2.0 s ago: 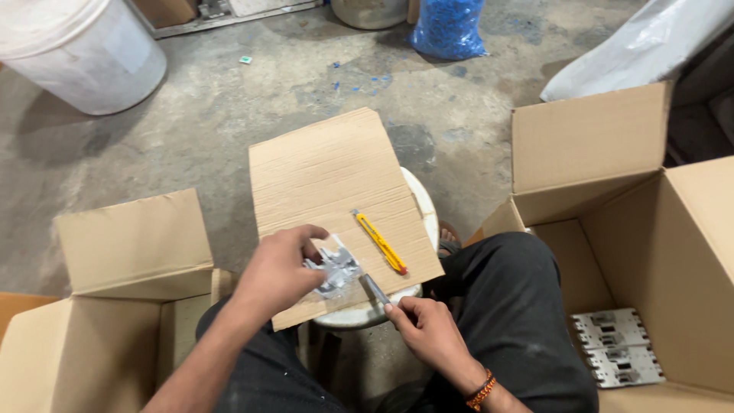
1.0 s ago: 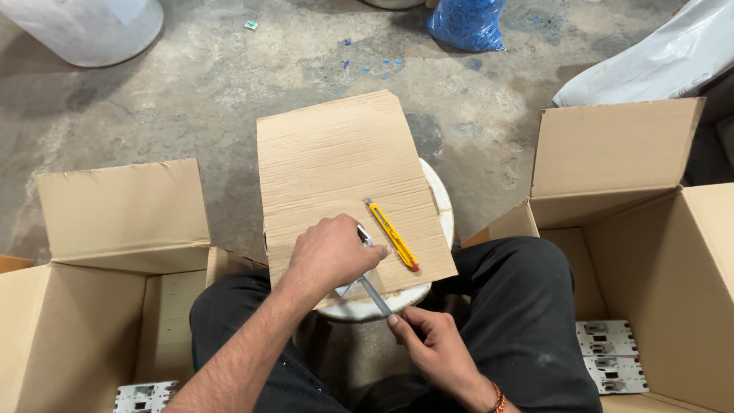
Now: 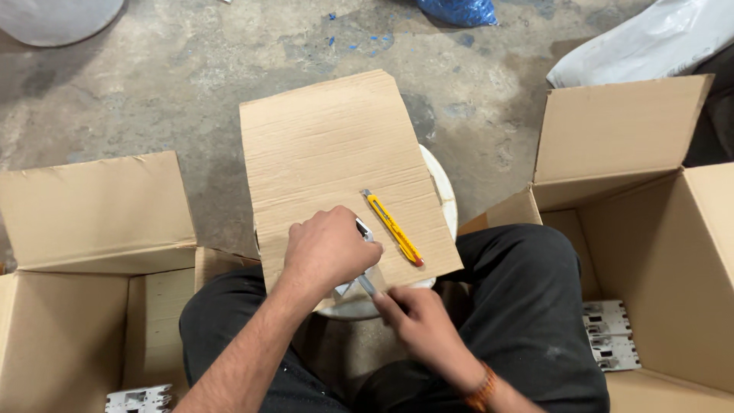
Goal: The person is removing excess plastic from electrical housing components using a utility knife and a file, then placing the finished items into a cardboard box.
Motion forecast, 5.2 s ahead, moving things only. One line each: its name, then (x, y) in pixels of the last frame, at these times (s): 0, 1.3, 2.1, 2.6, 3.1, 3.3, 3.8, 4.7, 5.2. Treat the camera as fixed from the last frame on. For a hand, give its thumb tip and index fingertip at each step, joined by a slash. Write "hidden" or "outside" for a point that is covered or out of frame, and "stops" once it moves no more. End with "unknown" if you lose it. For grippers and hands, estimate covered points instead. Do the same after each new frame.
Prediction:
white plastic electrical housing: (353, 259) (351, 261) (354, 271) (338, 304) (345, 353) (335, 327) (301, 345) (281, 380) (297, 386)
metal file with wooden handle: (374, 294) (365, 279) (416, 202) (411, 231) stops
yellow utility knife: (392, 227) (392, 227) (392, 227) (392, 227) (392, 227) (392, 227) (392, 227) (378, 294) (347, 346)
left hand: (371, 251)/(351, 248) (369, 252)/(348, 242) (373, 263)/(349, 252) (342, 281)/(339, 269) (310, 325)/(332, 311) (261, 316)/(285, 302) (324, 356)/(301, 313) (322, 412)/(280, 332) (337, 401)/(290, 337)
right hand: (376, 297)/(391, 322) (367, 288)/(382, 314) (421, 211)/(423, 225) (414, 233)/(420, 234) (383, 315)/(361, 306) (380, 312)/(363, 291) (376, 272)/(378, 257) (375, 312)/(366, 295) (354, 363)/(334, 346)

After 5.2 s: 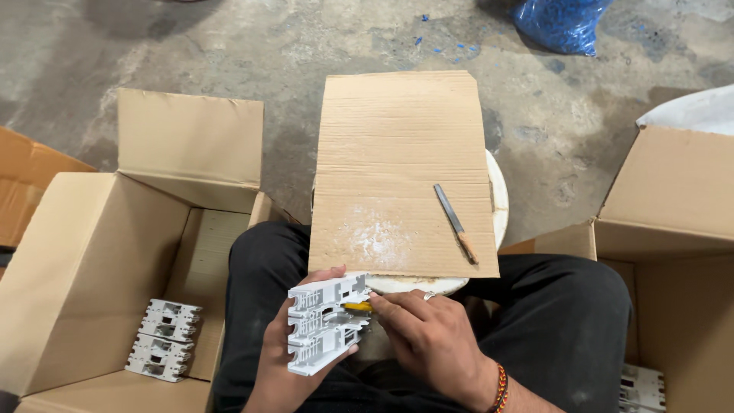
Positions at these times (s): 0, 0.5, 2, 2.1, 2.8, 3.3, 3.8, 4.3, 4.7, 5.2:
white plastic electrical housing: (328, 324) (332, 323) (328, 302) (324, 305) (342, 335) (338, 333) (346, 331) (349, 329) (341, 321) (346, 303)
yellow utility knife: (376, 309) (379, 315) (423, 285) (418, 289) (383, 316) (379, 314) (386, 314) (387, 313) (390, 300) (437, 233)
left hand: (360, 349)/(333, 278) (365, 350)/(341, 276) (342, 342)/(331, 261) (313, 323)/(332, 267) (331, 294)/(364, 317) (330, 290)/(360, 316) (338, 289)/(369, 320) (341, 289)/(370, 324) (327, 279)/(371, 305) (337, 295)/(360, 300)
right hand: (384, 320)/(371, 298) (390, 327)/(377, 307) (422, 295)/(414, 279) (419, 299)/(409, 281) (386, 338)/(371, 307) (381, 337)/(369, 303) (399, 335)/(379, 310) (399, 332)/(378, 306) (397, 314)/(386, 294) (436, 252)/(434, 219)

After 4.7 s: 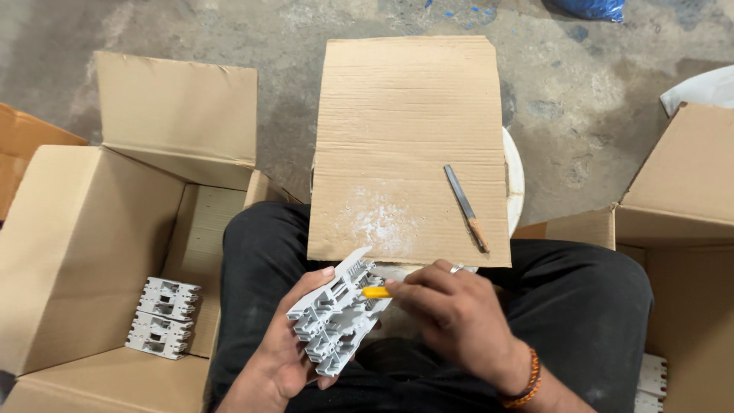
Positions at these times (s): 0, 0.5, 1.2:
white plastic electrical housing: (338, 313) (343, 293) (398, 299)
yellow utility knife: (392, 293) (445, 218) (467, 212)
left hand: (322, 267)/(370, 295) (334, 286)/(359, 289) (383, 338)/(393, 267)
right hand: (400, 307)/(388, 286) (443, 238)/(441, 202) (434, 289)/(413, 256)

